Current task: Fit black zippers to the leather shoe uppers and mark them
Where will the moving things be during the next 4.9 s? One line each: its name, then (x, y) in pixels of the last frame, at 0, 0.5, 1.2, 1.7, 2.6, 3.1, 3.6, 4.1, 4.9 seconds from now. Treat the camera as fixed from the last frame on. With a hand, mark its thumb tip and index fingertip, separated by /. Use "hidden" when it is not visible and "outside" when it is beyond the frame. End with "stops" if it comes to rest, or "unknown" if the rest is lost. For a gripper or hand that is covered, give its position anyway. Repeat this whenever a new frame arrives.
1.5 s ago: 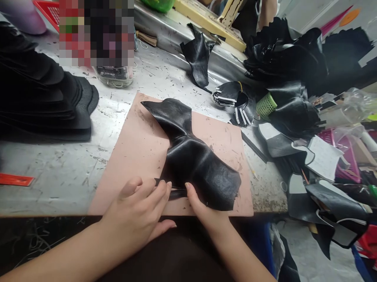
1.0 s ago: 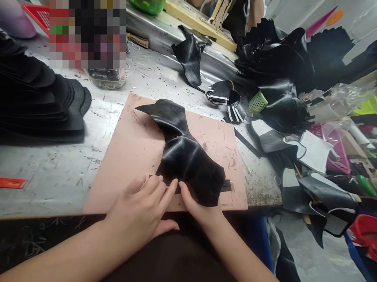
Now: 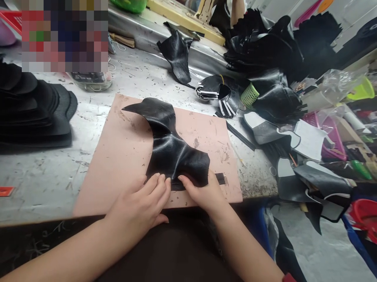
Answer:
black leather shoe upper: (172, 147) (173, 148) (170, 162) (171, 165) (167, 162) (169, 160) (171, 161) (172, 161) (176, 164)
black zipper: (178, 185) (180, 185) (150, 207) (151, 209) (150, 202) (151, 205) (153, 205) (151, 202) (151, 202)
left hand: (167, 210)/(171, 184) (176, 218)/(177, 184) (159, 198)/(165, 191) (162, 193)/(156, 178) (174, 198)/(170, 191) (178, 200)/(167, 182) (181, 202)/(173, 183) (181, 199)/(174, 188) (189, 206)/(181, 190)
right hand: (182, 176)/(184, 167) (185, 178)/(193, 160) (179, 196)/(176, 181) (180, 198)/(175, 188) (182, 195)/(179, 198) (186, 196)/(182, 200) (188, 198)/(184, 203) (191, 194)/(192, 198) (190, 199)/(201, 211)

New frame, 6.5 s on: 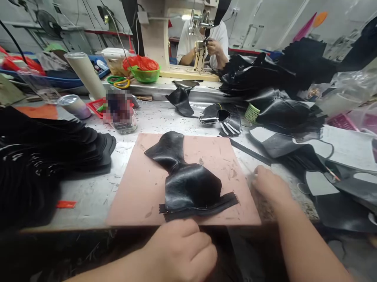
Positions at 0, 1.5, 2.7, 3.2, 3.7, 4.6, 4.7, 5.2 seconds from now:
black leather shoe upper: (184, 174) (185, 169) (187, 170) (183, 171) (170, 205) (180, 212) (173, 218) (172, 246)
black zipper: (199, 211) (199, 208) (213, 212) (184, 212) (183, 217) hidden hidden hidden
narrow black zipper half: hidden hidden hidden hidden hidden (111, 146) (121, 149) (179, 194)
thin silver marking pen: hidden (234, 211) (279, 193) (263, 192) stops
left hand: (211, 259)/(217, 261) (205, 235)/(207, 226) (207, 234)/(203, 233) (173, 191)/(167, 182) (147, 228)/(152, 206) (102, 148)/(96, 143) (119, 153)/(115, 146) (163, 204)/(164, 197)
right hand: (260, 180)/(255, 174) (216, 206)/(214, 213) (272, 183)/(268, 193) (188, 215)/(185, 205) (183, 215)/(175, 214) (151, 181)/(153, 174) (140, 205)/(149, 195) (166, 234)/(166, 236)

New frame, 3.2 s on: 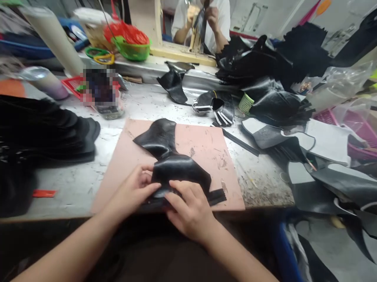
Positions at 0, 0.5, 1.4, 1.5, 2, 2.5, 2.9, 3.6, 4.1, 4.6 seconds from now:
black leather shoe upper: (172, 161) (156, 195) (168, 200) (160, 207) (157, 234) (168, 229) (168, 229) (168, 231) (171, 234) (171, 235)
narrow black zipper half: hidden hidden (87, 131) (98, 135) (166, 184) (176, 182) (177, 183) (178, 182) (181, 184) (183, 183)
left hand: (160, 180)/(155, 172) (129, 219)/(136, 197) (75, 133)/(67, 126) (96, 139)/(92, 132) (148, 194)/(150, 187) (152, 203)/(159, 194) (154, 205)/(161, 193) (155, 207)/(157, 194) (160, 212)/(157, 209) (163, 212)/(157, 213)
right hand: (175, 204)/(172, 194) (168, 205)/(160, 205) (137, 170)/(139, 163) (123, 196)/(133, 185) (151, 223)/(151, 226) (161, 206)/(167, 215) (163, 206)/(170, 218) (169, 206)/(174, 218) (171, 207)/(176, 215) (174, 209)/(179, 216)

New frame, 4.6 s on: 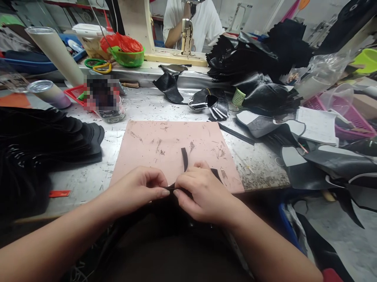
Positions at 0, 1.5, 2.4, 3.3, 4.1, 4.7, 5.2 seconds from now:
narrow black zipper half: (185, 168) (187, 171) (194, 179) (193, 180) (192, 180) (190, 181) (189, 177)
left hand: (170, 193)/(164, 196) (176, 196)/(177, 202) (184, 192)/(181, 195) (186, 191)/(189, 191) (187, 187)/(188, 191) (184, 188)/(188, 190) (186, 185)/(188, 190)
right hand: (179, 190)/(184, 197) (185, 186)/(189, 196) (197, 189)/(203, 194) (196, 189)/(200, 193) (194, 188)/(200, 191) (192, 188)/(199, 192) (190, 183)/(196, 187)

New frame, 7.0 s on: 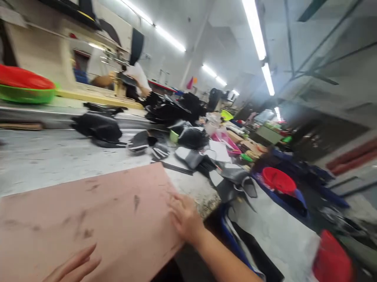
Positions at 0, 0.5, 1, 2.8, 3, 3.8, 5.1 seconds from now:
black zipper: (176, 168) (180, 166) hidden outside outside outside outside
black leather shoe upper: (191, 158) (191, 158) (191, 158) hidden (156, 183) (122, 185) (147, 218)
right hand: (171, 218)/(165, 210) (198, 174)/(194, 173) unknown

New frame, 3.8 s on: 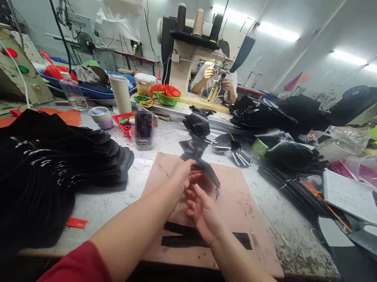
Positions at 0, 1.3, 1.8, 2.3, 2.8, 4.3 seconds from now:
black zipper: (203, 238) (183, 237) (181, 236) (183, 236) (194, 236) (209, 235)
black leather shoe upper: (200, 164) (214, 201) (215, 204) (212, 202) (208, 200) (197, 191)
left hand: (195, 158)/(197, 161) (166, 252)/(175, 252) (174, 254)/(175, 251) (180, 259)/(175, 255) (189, 261)/(185, 230) (200, 258)/(201, 233)
right hand: (195, 181)/(191, 181) (187, 221)/(188, 227) (190, 229)/(191, 222) (189, 222)/(187, 222) (203, 224)/(205, 210) (216, 220)/(213, 209)

